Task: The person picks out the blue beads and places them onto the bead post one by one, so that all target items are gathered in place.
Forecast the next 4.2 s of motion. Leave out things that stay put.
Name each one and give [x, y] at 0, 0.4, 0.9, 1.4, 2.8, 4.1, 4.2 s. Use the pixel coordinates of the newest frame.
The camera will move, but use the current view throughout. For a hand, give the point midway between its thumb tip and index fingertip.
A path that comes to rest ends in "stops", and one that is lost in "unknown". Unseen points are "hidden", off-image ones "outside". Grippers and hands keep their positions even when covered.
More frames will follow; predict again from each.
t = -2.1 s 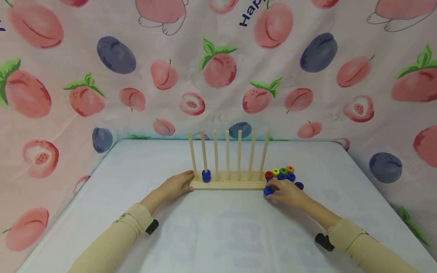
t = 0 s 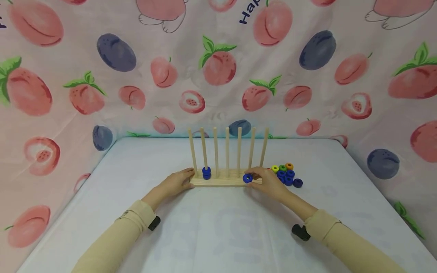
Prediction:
blue ring bead: [248, 178] [243, 175] [237, 172] [232, 170] [213, 157] [205, 128] [205, 126]
right hand: [247, 179] [242, 175] [237, 172] [233, 171] [212, 158] [206, 129] [205, 127]

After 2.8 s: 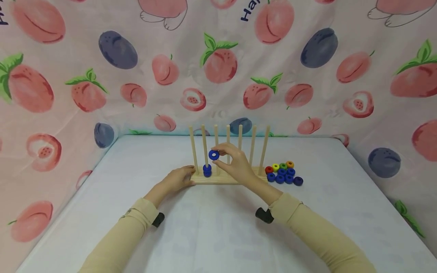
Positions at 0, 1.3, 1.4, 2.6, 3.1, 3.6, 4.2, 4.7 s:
blue ring bead: [214, 155] [206, 126] [206, 124] [202, 123] [203, 124] [207, 164] stops
right hand: [213, 155] [207, 126] [206, 125] [202, 123] [202, 123] [203, 124] [204, 123] [205, 132]

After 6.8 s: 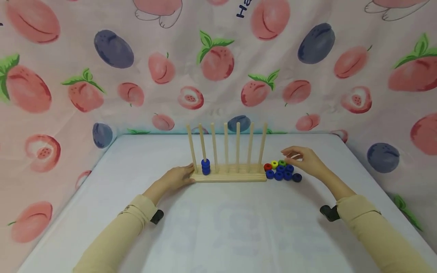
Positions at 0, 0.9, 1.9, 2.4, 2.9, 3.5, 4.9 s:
blue ring bead: [290, 168] [290, 168] [290, 168] [290, 168] [290, 167] [288, 163] [273, 170]
right hand: [283, 156] [293, 166] [290, 169] [291, 168] [291, 168] [288, 164] [275, 170]

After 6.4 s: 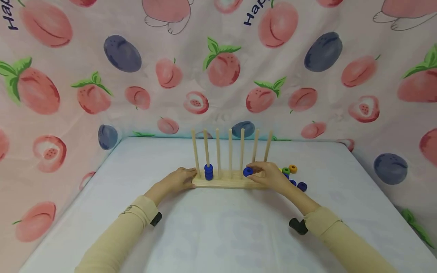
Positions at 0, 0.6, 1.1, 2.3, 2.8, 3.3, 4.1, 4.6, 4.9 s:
blue ring bead: [248, 172] [234, 165] [223, 158] [207, 131] [206, 123] stops
right hand: [248, 172] [234, 167] [223, 160] [208, 133] [206, 126] [207, 124] [203, 126] [205, 129] [205, 129]

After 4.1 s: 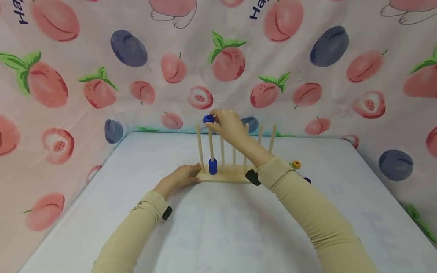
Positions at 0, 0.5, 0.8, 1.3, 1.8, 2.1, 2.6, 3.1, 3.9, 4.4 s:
blue ring bead: [208, 119] [209, 120] [209, 120] [212, 158] stops
right hand: [208, 121] [209, 124] [210, 124] [209, 123] [210, 123] [210, 124] [214, 123] [220, 129] [239, 147] [253, 162]

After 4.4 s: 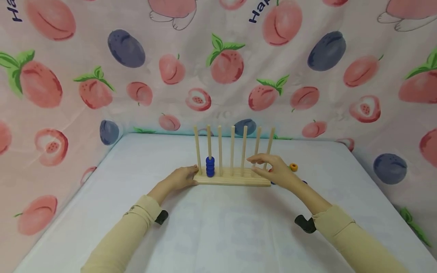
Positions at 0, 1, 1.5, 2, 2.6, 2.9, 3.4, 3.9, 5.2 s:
blue ring bead: hidden [292, 183] [292, 183] [292, 183] [293, 182] [293, 181] [293, 181] [294, 181] [284, 179]
right hand: [251, 165] [279, 173] [289, 175] [291, 180] [291, 183] [291, 183] [291, 182] [293, 181] [282, 181]

